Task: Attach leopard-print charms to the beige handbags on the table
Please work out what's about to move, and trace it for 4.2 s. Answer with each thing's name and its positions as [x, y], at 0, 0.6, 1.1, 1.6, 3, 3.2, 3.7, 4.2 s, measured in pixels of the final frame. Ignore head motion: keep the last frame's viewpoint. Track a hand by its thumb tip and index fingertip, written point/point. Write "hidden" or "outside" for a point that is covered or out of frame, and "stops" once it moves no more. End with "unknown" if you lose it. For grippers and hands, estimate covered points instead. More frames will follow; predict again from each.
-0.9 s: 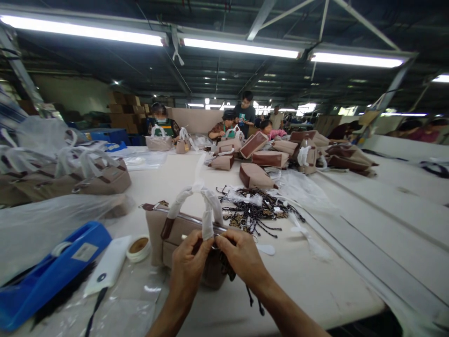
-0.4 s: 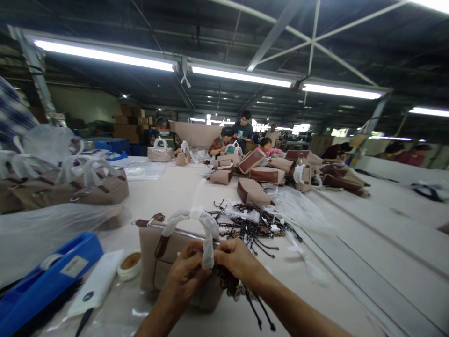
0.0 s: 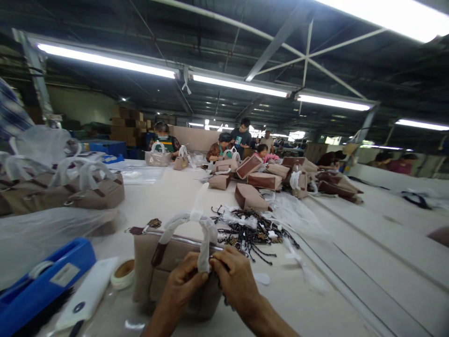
leopard-print charm with black cord: [223, 288] [220, 291] [212, 291] [213, 298] [204, 295] [211, 290] [202, 293] [199, 286]
left hand: [207, 274]/[211, 267] [204, 275]/[207, 270] [196, 268]/[198, 263] [204, 268]/[197, 265] [204, 271]/[206, 273] [204, 266]/[203, 270] [196, 267]/[196, 260] [204, 277]/[203, 274]
right hand: [214, 260]/[208, 267] [206, 258]/[202, 268] [206, 263]/[204, 272] [208, 263]/[205, 268] [209, 271]/[211, 278] [205, 265]/[209, 274] [209, 256]/[211, 265] [223, 263]/[223, 245]

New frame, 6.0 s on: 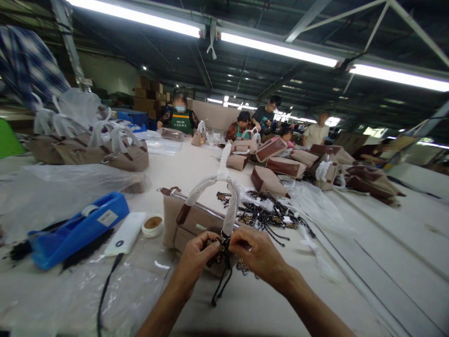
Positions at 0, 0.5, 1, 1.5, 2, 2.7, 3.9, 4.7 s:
left hand: [223, 242]/[222, 244] [223, 244]/[224, 246] [225, 244]/[226, 244] [225, 245]/[222, 248] [225, 246]/[224, 247] [229, 249]/[227, 249] [219, 235]/[217, 244] [218, 240]/[212, 245]
right hand: [233, 244]/[232, 251] [235, 244]/[224, 250] [233, 241]/[231, 244] [238, 244]/[237, 251] [238, 246]/[235, 250] [238, 246]/[234, 251] [228, 233]/[229, 237] [227, 242]/[230, 232]

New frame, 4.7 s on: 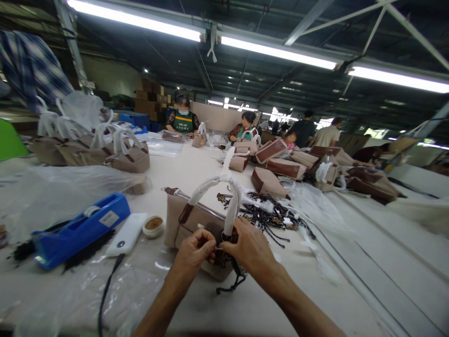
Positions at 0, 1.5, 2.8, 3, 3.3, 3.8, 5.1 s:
leopard-print charm with black cord: [224, 257] [221, 246] [232, 256] [234, 258] [232, 258] [232, 260] hidden
left hand: [218, 240]/[213, 246] [215, 229]/[208, 232] [227, 238]/[218, 238] [229, 238]/[224, 237] [227, 235]/[224, 239] [221, 240]/[224, 241] unknown

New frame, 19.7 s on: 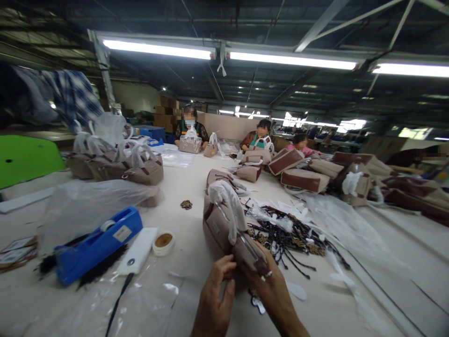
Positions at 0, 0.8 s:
left hand: [230, 279]/[235, 267] [242, 235]/[241, 220]

